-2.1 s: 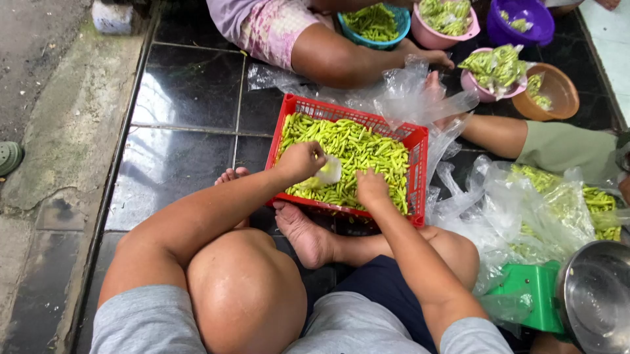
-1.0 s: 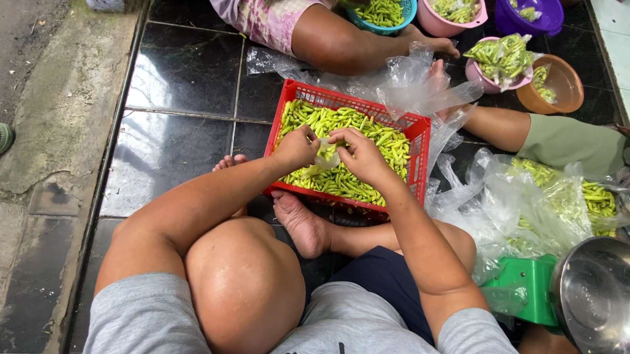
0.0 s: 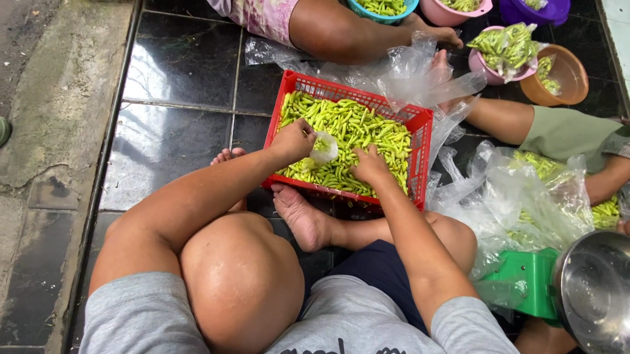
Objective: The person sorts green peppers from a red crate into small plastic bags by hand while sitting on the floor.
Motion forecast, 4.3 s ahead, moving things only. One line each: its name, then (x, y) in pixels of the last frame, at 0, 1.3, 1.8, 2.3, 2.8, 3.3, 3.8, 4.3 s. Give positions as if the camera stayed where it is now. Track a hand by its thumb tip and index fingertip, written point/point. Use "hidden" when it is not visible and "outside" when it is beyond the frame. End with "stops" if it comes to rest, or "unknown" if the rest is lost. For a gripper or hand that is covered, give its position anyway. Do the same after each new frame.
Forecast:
small clear plastic bag: (322, 149) (315, 147) (324, 137) (319, 125) (342, 99) (350, 147) (376, 116) (404, 110)
left hand: (315, 137)/(313, 138) (313, 134)/(309, 136) (317, 125)/(313, 124) (315, 96)/(312, 83) (364, 104)/outside (341, 151)/(351, 141) (369, 138)/(373, 129) (398, 98)/(385, 96)
right hand: (349, 168)/(354, 152) (332, 134)/(319, 126) (336, 131)/(342, 120) (340, 112)/(344, 102) (371, 55)/(383, 53) (399, 118)/(397, 61) outside (436, 59)/(434, 66)

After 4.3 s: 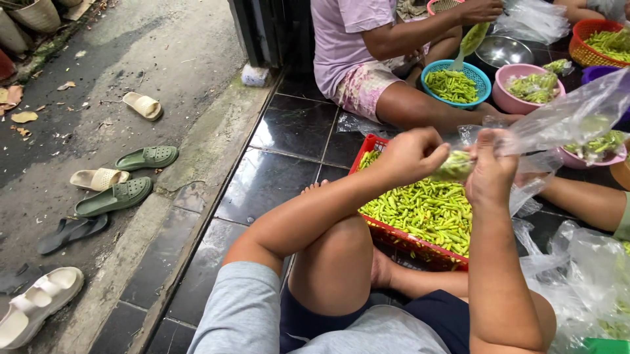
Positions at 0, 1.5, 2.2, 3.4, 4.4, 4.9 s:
small clear plastic bag: (459, 163) (464, 112) (448, 127) (508, 96) (425, 204) (582, 36)
left hand: (453, 152)/(443, 152) (427, 183)/(441, 136) (425, 165)/(402, 132) (436, 172)/(454, 156) (427, 175)/(430, 160) (424, 185)/(433, 166)
right hand: (485, 128)/(485, 133) (418, 170)/(417, 172) (433, 171)/(433, 162) (438, 169)/(449, 171) (394, 230)/(389, 225) (455, 161)/(462, 153)

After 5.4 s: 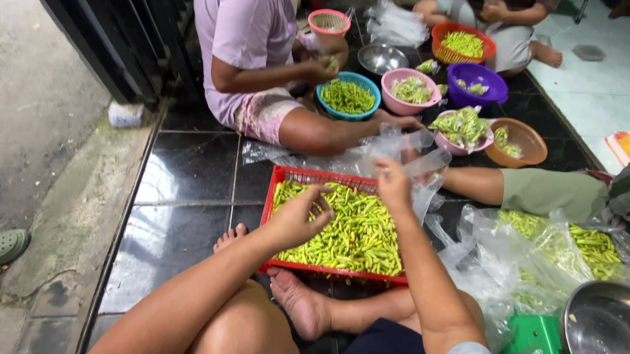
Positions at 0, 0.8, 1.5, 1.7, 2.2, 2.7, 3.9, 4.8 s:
small clear plastic bag: (386, 149) (383, 184) (332, 210) (332, 212) (339, 218) (350, 213) (335, 223) (329, 243)
left hand: (330, 215)/(333, 191) (338, 206)/(339, 203) (331, 212)/(325, 211) (340, 207)/(329, 208) (338, 224)/(335, 216) (338, 235)/(340, 222) (319, 225)/(330, 199) (333, 266)/(351, 211)
right hand: (379, 173)/(375, 163) (460, 159)/(458, 144) (327, 223)/(328, 215) (348, 213)/(345, 214) (346, 223)/(344, 221) (368, 227)/(361, 223) (340, 235)/(339, 241) (336, 250)/(327, 241)

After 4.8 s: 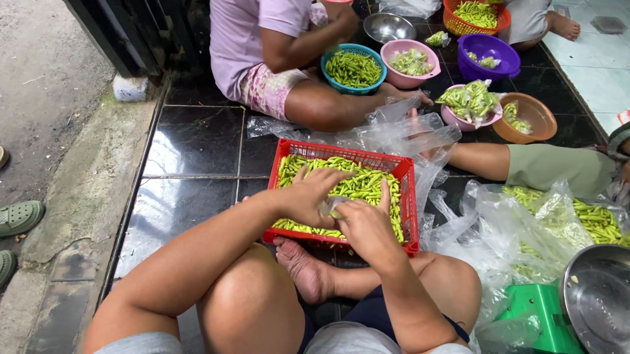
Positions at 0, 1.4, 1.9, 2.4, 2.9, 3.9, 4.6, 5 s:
small clear plastic bag: (335, 207) (325, 181) (322, 177) (325, 183) (338, 176) (337, 166) (331, 157) (328, 162)
handful of green peppers: hidden hidden hidden (360, 149) (350, 140) (335, 146) (326, 141) (326, 147)
left hand: (338, 228)/(356, 176) (341, 190)/(335, 138) (339, 182)/(332, 139) (338, 184)/(329, 152) (359, 171)/(339, 146) (362, 164)/(344, 132) (354, 162)/(332, 119) (346, 168)/(331, 128)
right hand: (341, 215)/(332, 206) (331, 212)/(347, 190) (343, 205)/(341, 200) (350, 143)/(354, 133) (343, 133)/(349, 123) (344, 141)/(325, 100) (323, 211)/(346, 194) (329, 215)/(339, 202)

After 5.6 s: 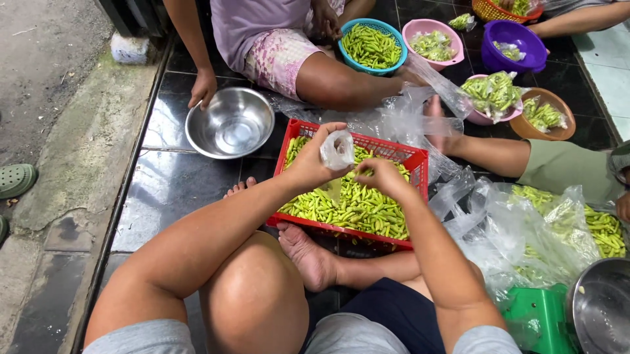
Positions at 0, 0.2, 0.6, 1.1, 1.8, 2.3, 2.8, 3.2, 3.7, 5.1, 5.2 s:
small clear plastic bag: (336, 160) (338, 162) (349, 161) (348, 158) (350, 162) (345, 173) (343, 177) (335, 174) (327, 192) (325, 185) (325, 185)
handful of green peppers: (366, 173) (380, 133) (374, 139) (357, 140) (349, 148) hidden hidden hidden hidden hidden hidden
left hand: (355, 170)/(346, 128) (352, 171)/(346, 130) (366, 171)/(358, 125) (368, 166)/(355, 121) (357, 180)/(358, 132) (339, 166)/(352, 150) (351, 174)/(355, 158) (331, 161)/(331, 157) (330, 178)/(325, 177) (325, 164)/(322, 166) (325, 164)/(322, 166)
right hand: (357, 182)/(355, 175) (379, 148)/(380, 134) (366, 146)/(366, 135) (363, 152)/(349, 132) (357, 153)/(362, 148) (350, 156)/(354, 153) (350, 158)/(351, 157) (349, 159)/(346, 158) (331, 204)/(339, 190) (359, 185)/(358, 179) (358, 180)/(358, 172)

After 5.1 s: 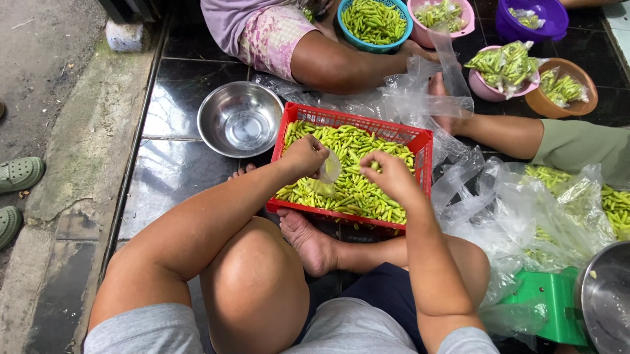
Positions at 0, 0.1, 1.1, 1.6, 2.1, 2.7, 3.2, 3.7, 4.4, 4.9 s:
handful of green peppers: (374, 165) (374, 161) (335, 153) (333, 157) hidden hidden hidden hidden hidden hidden
handful of green peppers: hidden hidden hidden hidden hidden hidden (366, 166) (345, 156) (339, 153) (332, 157)
left hand: (325, 151)/(322, 153) (326, 151)/(323, 153) (318, 147)/(318, 150) (328, 147)/(326, 149) (324, 151)/(323, 153) (322, 150)/(323, 147) (326, 158)/(336, 160) (332, 169)/(341, 154) (330, 165)/(333, 149) (328, 165)/(329, 148)
right hand: (361, 172)/(360, 165) (360, 166)/(359, 158) (328, 152)/(334, 142) (332, 164)/(342, 151) (361, 145)/(363, 139) (346, 204)/(347, 185) (361, 176)/(359, 165) (346, 167)/(341, 152) (338, 164)/(335, 147) (338, 145)/(333, 143)

